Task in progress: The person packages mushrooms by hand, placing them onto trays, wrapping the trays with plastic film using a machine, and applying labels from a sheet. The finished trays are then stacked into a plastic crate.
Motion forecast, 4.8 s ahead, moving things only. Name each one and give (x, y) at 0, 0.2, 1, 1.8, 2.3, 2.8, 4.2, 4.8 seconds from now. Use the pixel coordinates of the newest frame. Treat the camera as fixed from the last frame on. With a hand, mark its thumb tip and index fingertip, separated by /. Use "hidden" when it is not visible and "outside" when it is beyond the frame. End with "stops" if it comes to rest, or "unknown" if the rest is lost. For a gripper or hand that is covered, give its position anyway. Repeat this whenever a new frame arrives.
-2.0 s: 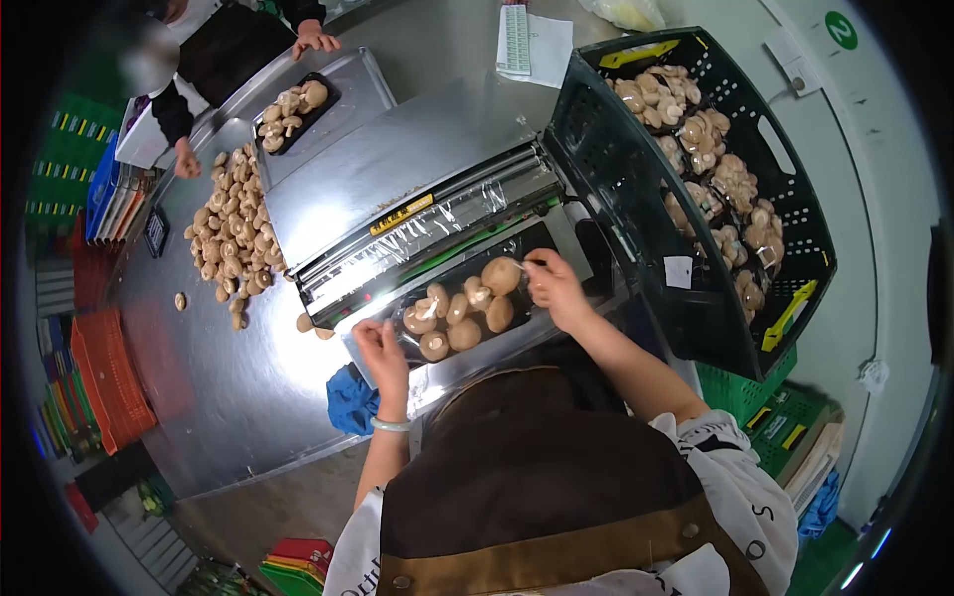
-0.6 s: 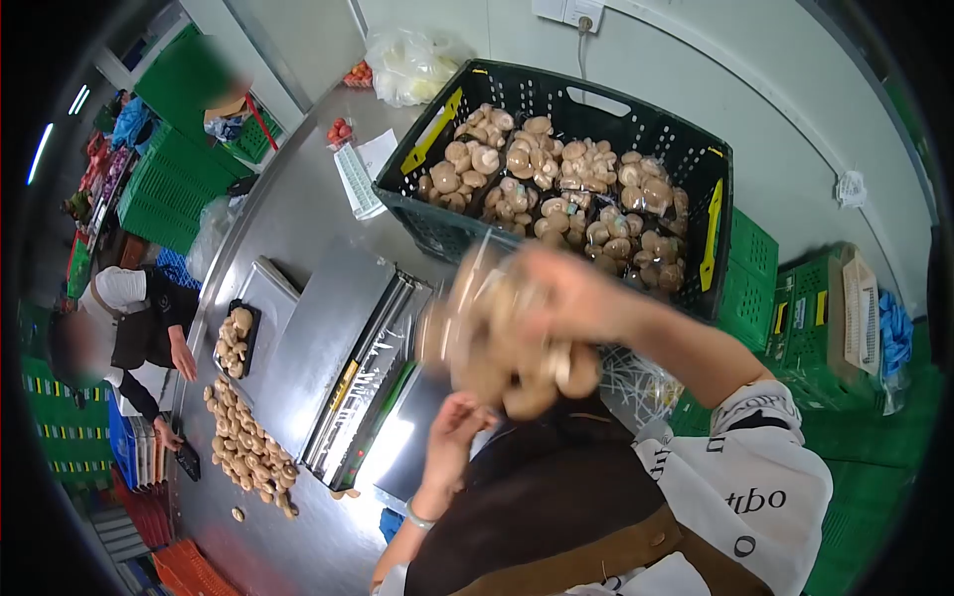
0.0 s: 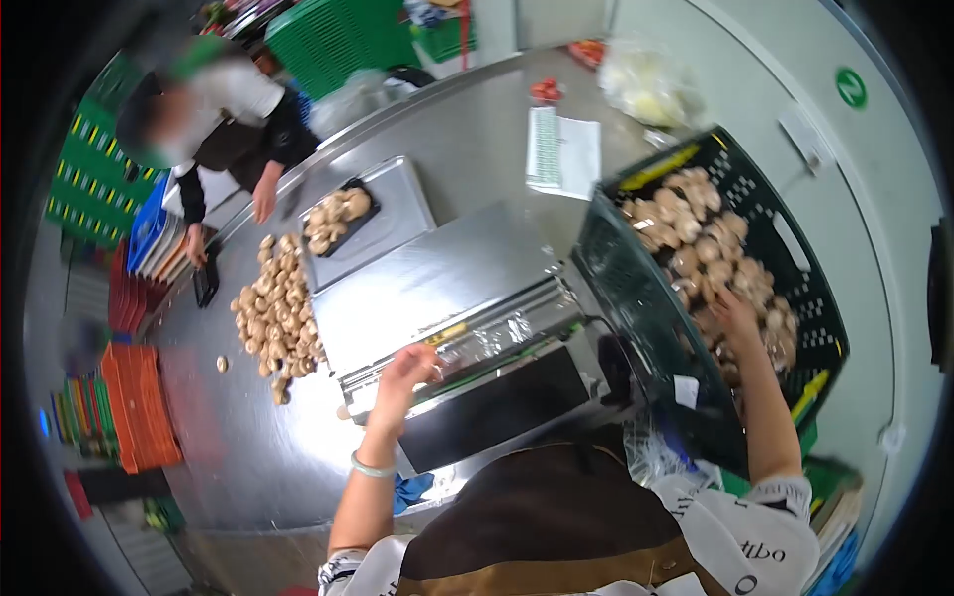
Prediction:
black tray of mushrooms: (338, 218) (338, 218) (337, 217) (417, 297) (417, 297) (427, 301) (498, 428) (543, 471)
clear plastic wrapping film: (484, 340) (484, 340) hidden (452, 355) (425, 341) (432, 304) (461, 352) (461, 352)
left hand: (429, 360)/(435, 356) (295, 298)/(303, 294) (306, 229)/(306, 237) (349, 381)/(345, 385) (313, 363)/(316, 377) (380, 284)/(382, 286) (412, 430)/(404, 432) (546, 446)/(552, 422)
right hand: (718, 288)/(715, 287) (724, 241)/(735, 216) (363, 189)/(369, 179) (534, 297)/(544, 289) (536, 274)/(538, 289) (441, 253)/(451, 247) (563, 393)/(564, 387) (549, 471)/(539, 463)

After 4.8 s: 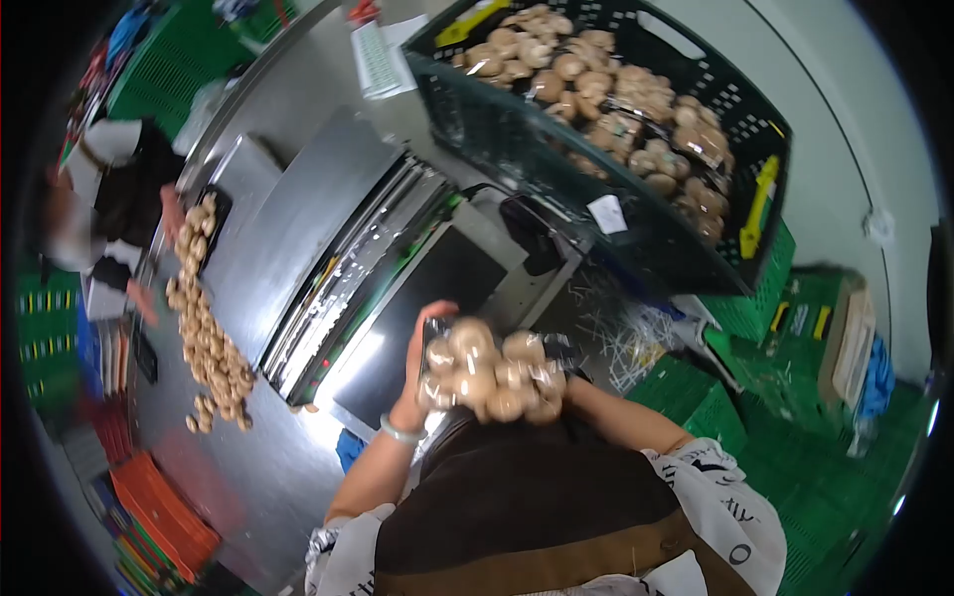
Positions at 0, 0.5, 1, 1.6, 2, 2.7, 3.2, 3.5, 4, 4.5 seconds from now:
black tray of mushrooms: (492, 372) (525, 427) (668, 113) (622, 120) stops
black tray of mushrooms: (200, 231) (200, 231) (200, 231) (200, 231) (200, 231) (217, 219) (281, 250) (278, 249) stops
clear plastic wrapping film: (350, 283) (350, 283) (350, 283) (350, 283) (350, 283) (350, 283) (350, 283) (350, 283) (333, 293) (299, 246)
left hand: (461, 340)/(455, 309) (561, 421)/(565, 406) (456, 265)/(457, 259) (231, 302)/(241, 297) (160, 272)/(170, 271) (191, 246)/(193, 244) (275, 297)/(243, 271) (256, 342)/(237, 335) (256, 359)/(267, 370) (234, 253)/(238, 259)
right hand: (505, 370)/(490, 366) (563, 461)/(518, 373) (699, 108)/(679, 100) (654, 92)/(656, 57) (231, 190)/(234, 173) (251, 177)/(234, 161) (334, 209)/(312, 186) (354, 199)/(344, 170) (372, 201)/(387, 212) (281, 176)/(289, 170)

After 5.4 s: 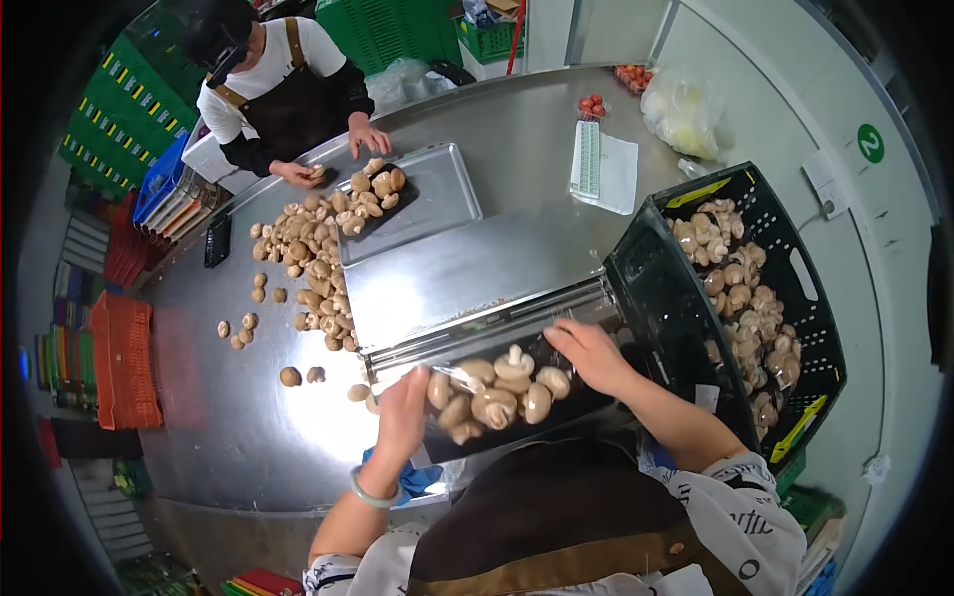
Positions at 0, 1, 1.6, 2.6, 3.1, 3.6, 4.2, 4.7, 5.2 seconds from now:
black tray of mushrooms: (496, 393) (545, 429) (609, 521) (758, 388) hidden hidden (771, 378) stops
black tray of mushrooms: (371, 198) (371, 198) (371, 198) (371, 198) (371, 198) (375, 200) (439, 251) (463, 282) (464, 281)
left hand: (419, 369)/(434, 392) (484, 396)/(497, 378) (638, 520)/(654, 491) (614, 407)/(617, 404) (362, 277)/(367, 275) (341, 207)/(340, 216) (410, 262)/(390, 249) (415, 285)/(403, 266) (368, 328)/(366, 323)
right hand: (549, 332)/(550, 338) (615, 413)/(619, 409) (614, 482)/(615, 476) (782, 396)/(795, 396) (743, 322)/(756, 281) (401, 169)/(409, 160) (470, 239)/(484, 215) (494, 253)/(498, 223) (554, 268)/(556, 250)

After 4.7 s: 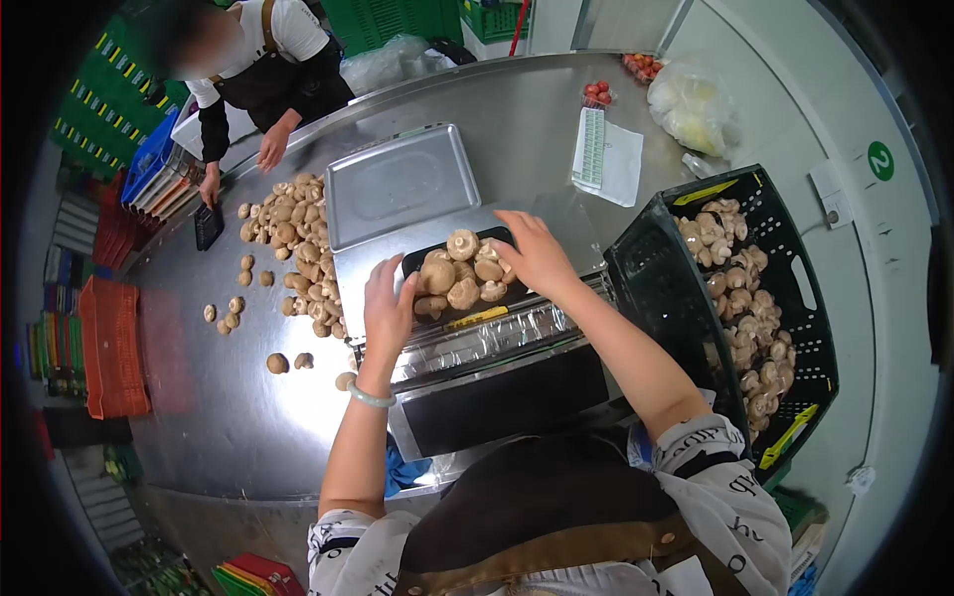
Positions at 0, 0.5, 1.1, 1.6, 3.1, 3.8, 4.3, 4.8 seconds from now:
black tray of mushrooms: (462, 274) (463, 273) (463, 273) (465, 278) (519, 417) (559, 505) (618, 537) (618, 419)
clear plastic wrapping film: (480, 343) (480, 343) (481, 333) (465, 281) (499, 332) stops
left hand: (412, 276)/(399, 256) (360, 321)/(358, 315) (357, 342)/(358, 360) (414, 248)/(412, 254) (429, 412)/(422, 415) (559, 462)/(566, 444) (634, 540)/(651, 509) (554, 353)/(549, 344)
right hand: (496, 245)/(501, 213) (559, 264)/(562, 244) (603, 282)/(604, 302) (487, 227)/(494, 224) (595, 392)/(598, 386) (564, 494)/(553, 489) (634, 571)/(648, 515) (616, 392)/(613, 370)

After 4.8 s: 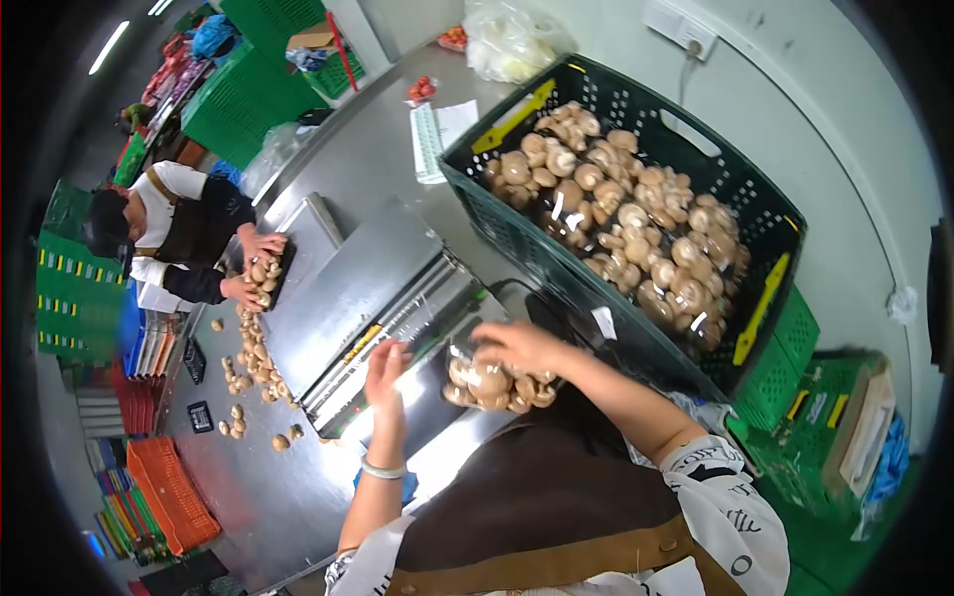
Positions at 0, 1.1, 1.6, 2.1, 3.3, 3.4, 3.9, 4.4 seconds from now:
black tray of mushrooms: (499, 381) (458, 355) (477, 382) stops
white sheet of green labels: (443, 137) (403, 125) (400, 251) (487, 328) (530, 282) (532, 277) (538, 309) (562, 305)
left hand: (393, 348)/(399, 341) (362, 119)/(358, 122) (327, 231)/(328, 234) (339, 298)/(360, 311) (370, 304)/(394, 308) (370, 308)/(394, 310) (390, 308)/(394, 307) (526, 299)/(508, 300)
right hand: (480, 356)/(476, 336) (493, 345)/(482, 331) (361, 234)/(341, 197) (508, 110)/(509, 110) (592, 242)/(581, 218) (597, 236)/(583, 210) (592, 239)/(590, 237) (595, 258)/(600, 267)

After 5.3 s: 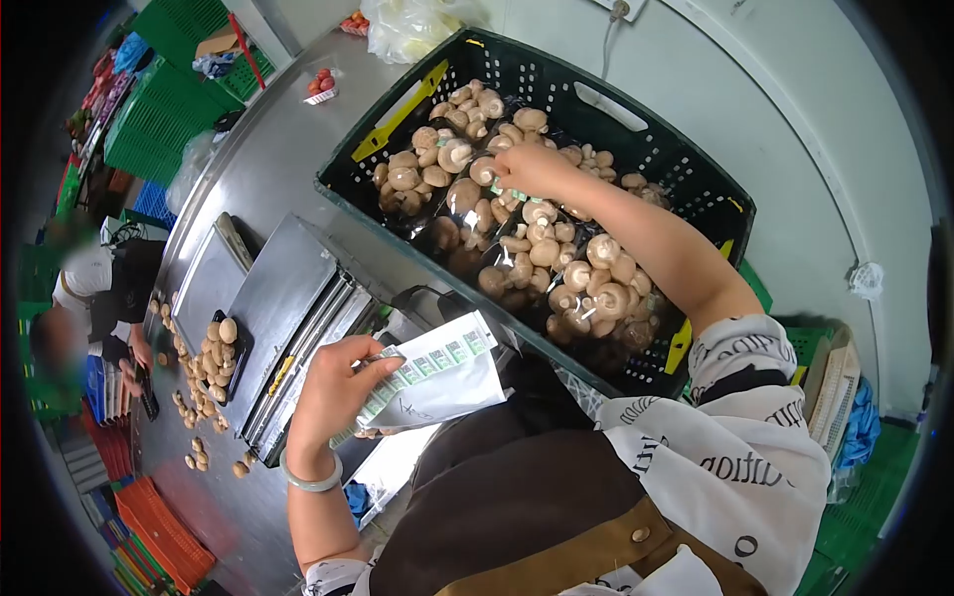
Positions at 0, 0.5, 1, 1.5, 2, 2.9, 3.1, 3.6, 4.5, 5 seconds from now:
white sheet of green labels: (435, 375) (446, 373) (466, 373) (497, 370) (528, 337) (510, 339) (497, 336) (452, 300) (295, 142) (262, 174)
left hand: (397, 366)/(382, 366) (406, 362)/(390, 357) (416, 366)/(398, 360) (442, 347)/(422, 344) (439, 317)/(429, 310) (421, 286)/(419, 302) (404, 294)/(404, 309) (355, 280)/(357, 296) (265, 410)/(273, 410) (349, 414)/(345, 421)
right hand: (499, 181)/(507, 168) (577, 203)/(579, 182) (677, 207)/(678, 191) (620, 179)/(618, 164) (536, 309)/(556, 296) (537, 188)/(533, 185) (593, 146)/(592, 146) (533, 99)/(537, 94) (349, 90)/(351, 89) (343, 185)/(344, 164)

